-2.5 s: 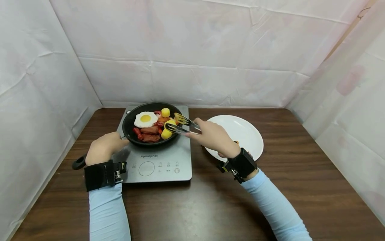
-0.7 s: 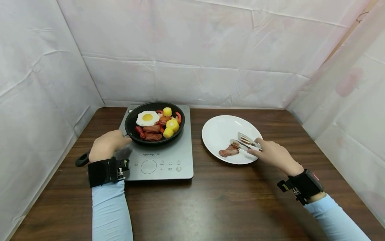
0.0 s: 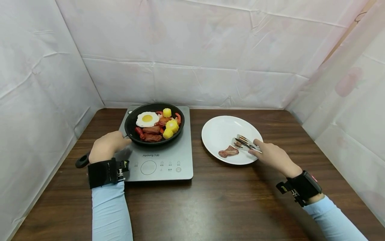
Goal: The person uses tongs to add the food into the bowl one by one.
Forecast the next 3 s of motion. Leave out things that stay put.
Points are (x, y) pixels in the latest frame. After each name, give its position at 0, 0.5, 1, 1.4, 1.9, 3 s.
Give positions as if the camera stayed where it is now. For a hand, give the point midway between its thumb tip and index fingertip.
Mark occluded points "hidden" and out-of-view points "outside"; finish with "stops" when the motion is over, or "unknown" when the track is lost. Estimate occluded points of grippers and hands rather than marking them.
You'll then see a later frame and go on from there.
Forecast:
metal tongs: (246, 144) (245, 145) (246, 145) (245, 145) (242, 142) (178, 127)
orange food chunk: (238, 143) (238, 144) (238, 144) (237, 143) (235, 141) (170, 125)
right hand: (251, 148) (250, 149) (251, 150) (250, 150) (249, 149) (186, 136)

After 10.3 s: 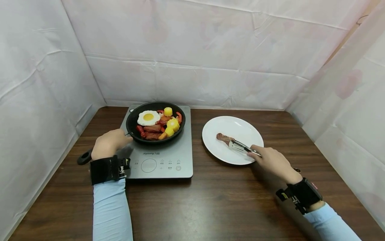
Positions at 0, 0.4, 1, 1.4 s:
metal tongs: (243, 147) (231, 133) (194, 114) (180, 112)
brown chicken drumstick: (226, 139) (213, 125) (179, 105) (165, 103)
right hand: (249, 153) (238, 142) (200, 120) (185, 116)

